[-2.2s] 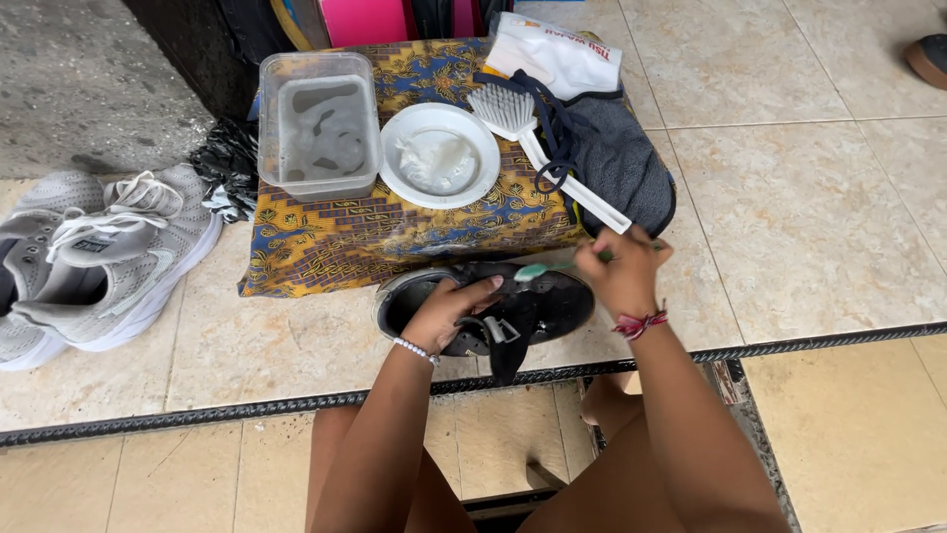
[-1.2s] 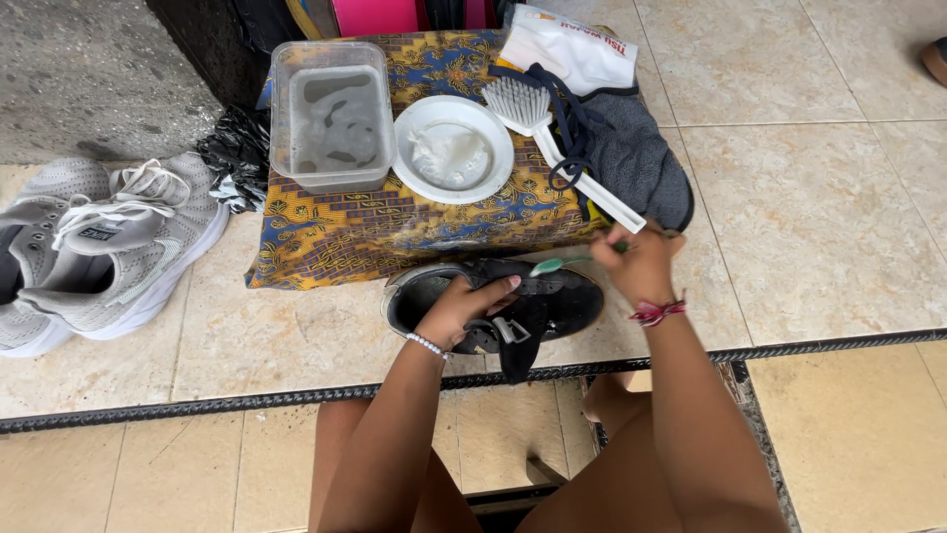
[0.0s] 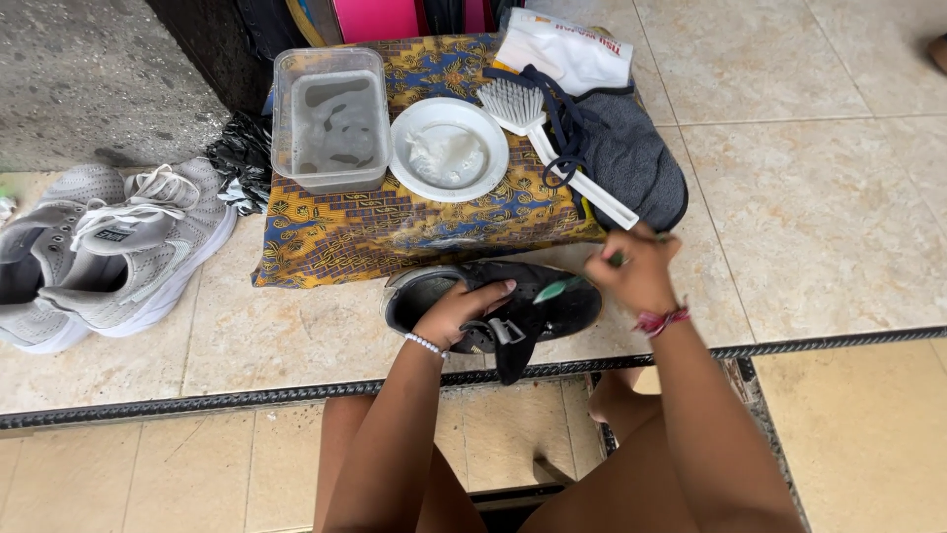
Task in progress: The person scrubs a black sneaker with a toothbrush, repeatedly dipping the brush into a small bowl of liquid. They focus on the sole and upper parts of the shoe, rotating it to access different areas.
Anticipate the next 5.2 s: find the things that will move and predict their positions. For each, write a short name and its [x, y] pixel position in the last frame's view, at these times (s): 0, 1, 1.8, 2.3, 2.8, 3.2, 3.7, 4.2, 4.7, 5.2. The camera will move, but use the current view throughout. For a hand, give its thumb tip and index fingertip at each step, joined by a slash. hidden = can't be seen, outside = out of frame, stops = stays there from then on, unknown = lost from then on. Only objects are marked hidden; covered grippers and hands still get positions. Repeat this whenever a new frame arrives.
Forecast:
green toothbrush: [590, 271] [596, 266] [603, 264] [559, 303] [608, 261] [580, 307] [459, 218] [381, 155] [354, 182] [550, 289]
left hand: [510, 292]/[514, 282] [513, 295]/[516, 282] [511, 291]/[513, 279] [517, 289]/[519, 280] [517, 292]/[519, 280] [513, 285]/[511, 275] [513, 284]/[510, 272] [514, 283]/[510, 270] [512, 273]/[510, 268] [490, 244]/[494, 264]
right hand: [586, 261]/[605, 264] [587, 262]/[609, 264] [603, 256]/[614, 261] [568, 281]/[585, 282] [608, 251]/[621, 258] [574, 270]/[597, 281] [490, 251]/[486, 232] [410, 169]/[409, 165] [391, 174]/[376, 177] [577, 291]/[562, 285]

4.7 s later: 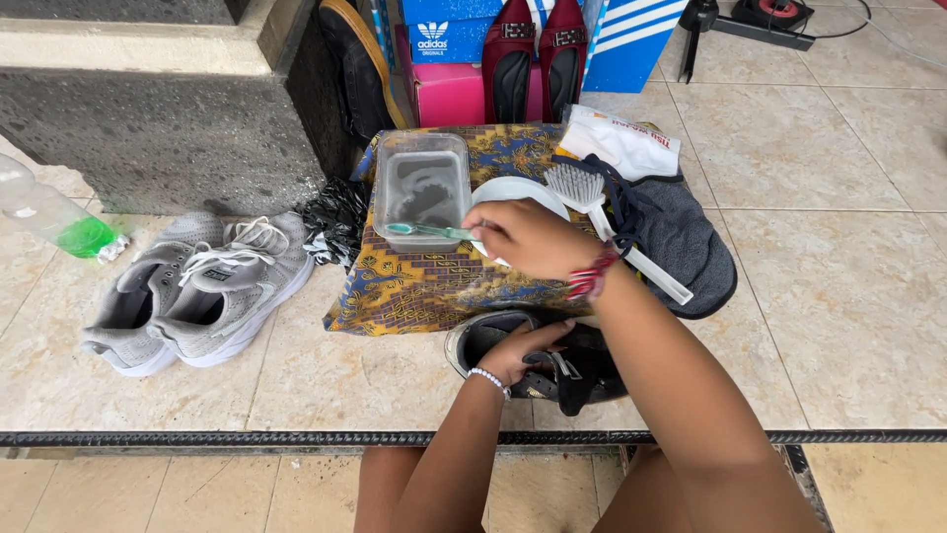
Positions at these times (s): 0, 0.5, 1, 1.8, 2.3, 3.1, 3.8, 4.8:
green toothbrush: [451, 232] [609, 342] [601, 341] [607, 336] [631, 346] [608, 337] [591, 345] [569, 337]
left hand: [570, 325]/[563, 321] [552, 296]/[549, 316] [549, 306]/[533, 322] [544, 305]/[542, 321] [544, 304]/[533, 325] [553, 304]/[535, 318] [522, 280]/[557, 319] [529, 294]/[538, 305]
right hand: [485, 229]/[468, 230] [635, 346]/[620, 339] [620, 350]/[601, 337] [621, 346]/[601, 333] [646, 359]/[626, 347] [617, 344]/[600, 329] [604, 372]/[586, 336] [584, 367]/[562, 331]

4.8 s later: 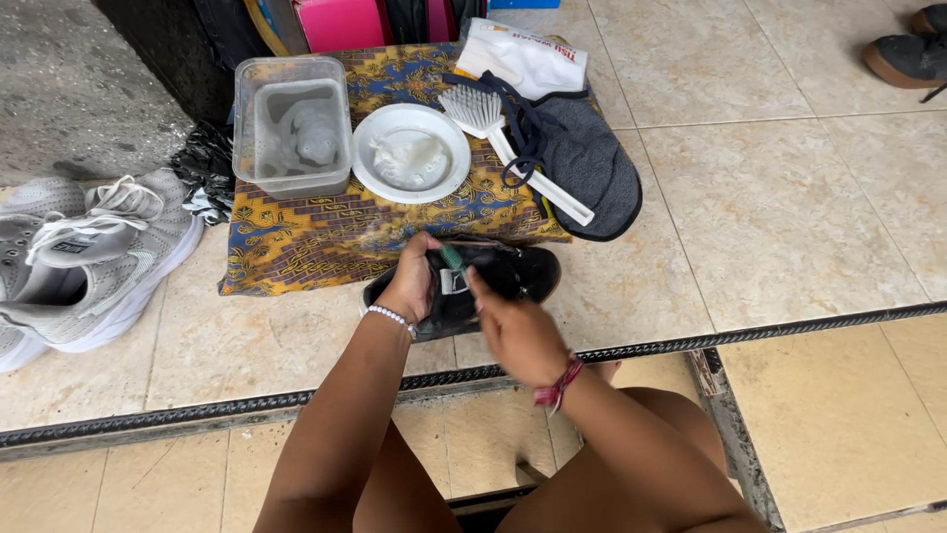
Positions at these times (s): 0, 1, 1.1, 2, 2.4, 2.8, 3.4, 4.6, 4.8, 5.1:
black sneaker with tan sole: [462, 290] [462, 293] [464, 292] [463, 297] [462, 292] [465, 299] [461, 304] stops
green toothbrush: [472, 284] [539, 296] [540, 296] [543, 323] [537, 320] [556, 293] [516, 287] [362, 166] [352, 157] [344, 162]
left hand: [442, 243]/[455, 253] [452, 254]/[465, 277] [451, 246]/[469, 277] [470, 279]/[467, 280] [469, 283]/[468, 291] [467, 272]/[468, 293] [450, 273]/[439, 272] [406, 301]/[402, 283] [404, 303]/[397, 289] [409, 306]/[394, 289]
right hand: [490, 313]/[465, 278] [553, 332]/[542, 289] [550, 328]/[541, 287] [552, 318]/[557, 321] [536, 323]/[542, 323] [563, 297]/[566, 301] [531, 305]/[503, 272] [388, 178]/[393, 183] [369, 163]/[374, 173] [361, 159]/[362, 168]

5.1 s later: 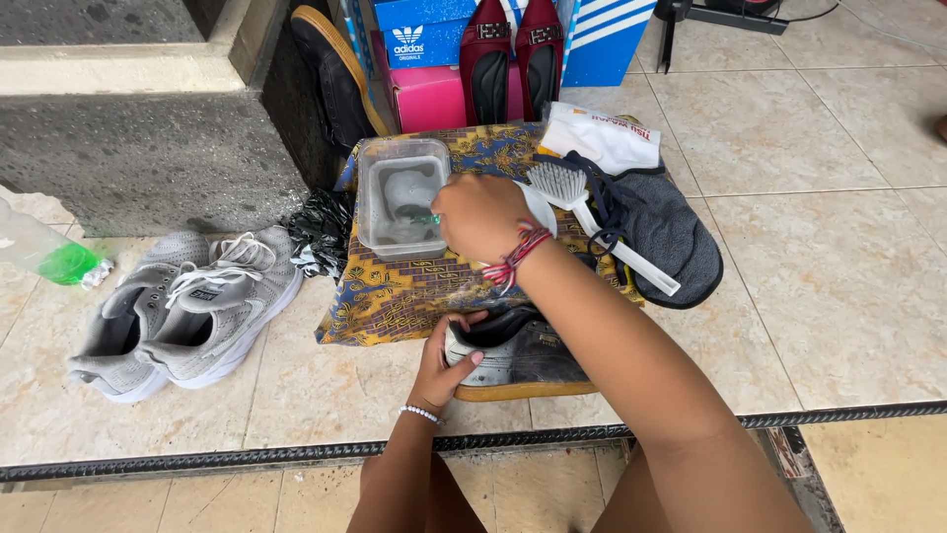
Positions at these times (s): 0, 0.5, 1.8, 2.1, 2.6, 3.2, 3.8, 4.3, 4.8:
green toothbrush: [438, 219] [523, 315] [517, 369] [491, 368] [519, 361] [558, 353] [569, 346] [559, 371] [619, 352]
left hand: [485, 351]/[470, 334] [463, 325]/[464, 319] [462, 319]/[469, 316] [456, 317]/[467, 320] [457, 316]/[471, 321] [476, 326]/[468, 322] [474, 325]/[467, 324] stops
right hand: [453, 218]/[452, 224] [538, 310]/[527, 301] [535, 373]/[517, 372] [512, 377]/[490, 373] [531, 372]/[511, 362] [581, 372]/[556, 341] [580, 386]/[554, 339] [581, 412]/[560, 358] [622, 395]/[599, 345]

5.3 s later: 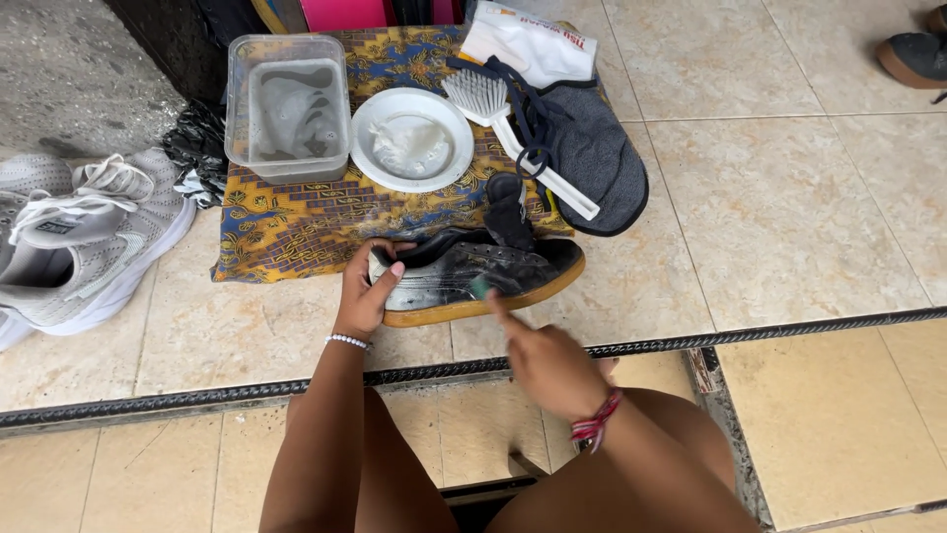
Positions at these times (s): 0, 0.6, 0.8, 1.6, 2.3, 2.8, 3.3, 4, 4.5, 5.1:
green toothbrush: [497, 308] [498, 270] [455, 300] [446, 321] [467, 298] [511, 264] [440, 302] [506, 292] [561, 267] [485, 292]
right hand: [521, 343]/[492, 288] [504, 308]/[485, 260] [480, 329]/[452, 279] [468, 348]/[436, 311] [486, 325]/[464, 274] [508, 299]/[489, 259] [463, 329]/[437, 283] [520, 327]/[490, 285] [560, 299]/[537, 255] [504, 320]/[481, 280]

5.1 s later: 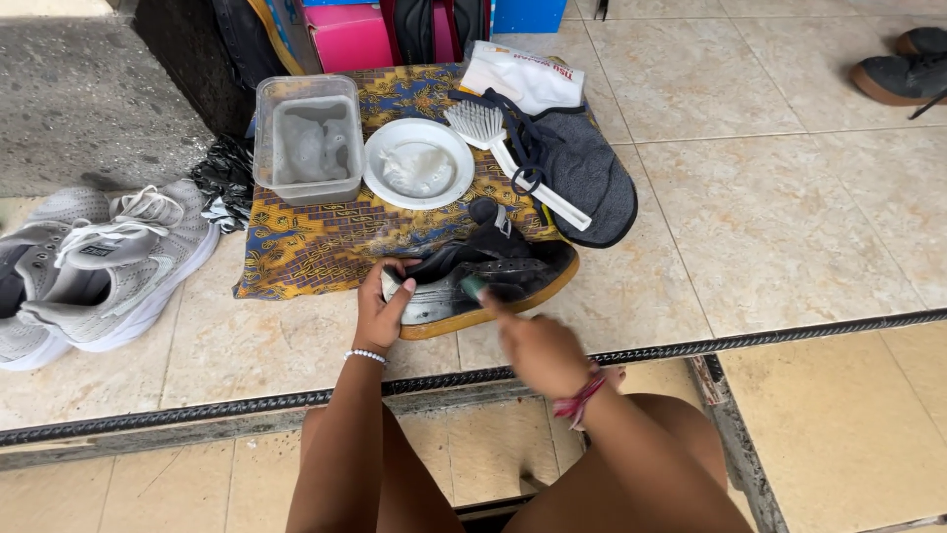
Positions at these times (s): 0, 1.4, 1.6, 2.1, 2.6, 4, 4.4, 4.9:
green toothbrush: [493, 306] [445, 309] [473, 285] [465, 295] [545, 295] [554, 278] [539, 287] [543, 290]
right hand: [511, 332]/[489, 295] [466, 331]/[440, 304] [477, 314]/[452, 269] [479, 327]/[453, 291] [566, 308]/[542, 286] [558, 306]/[539, 263] [556, 304]/[535, 280] [560, 314]/[541, 283]

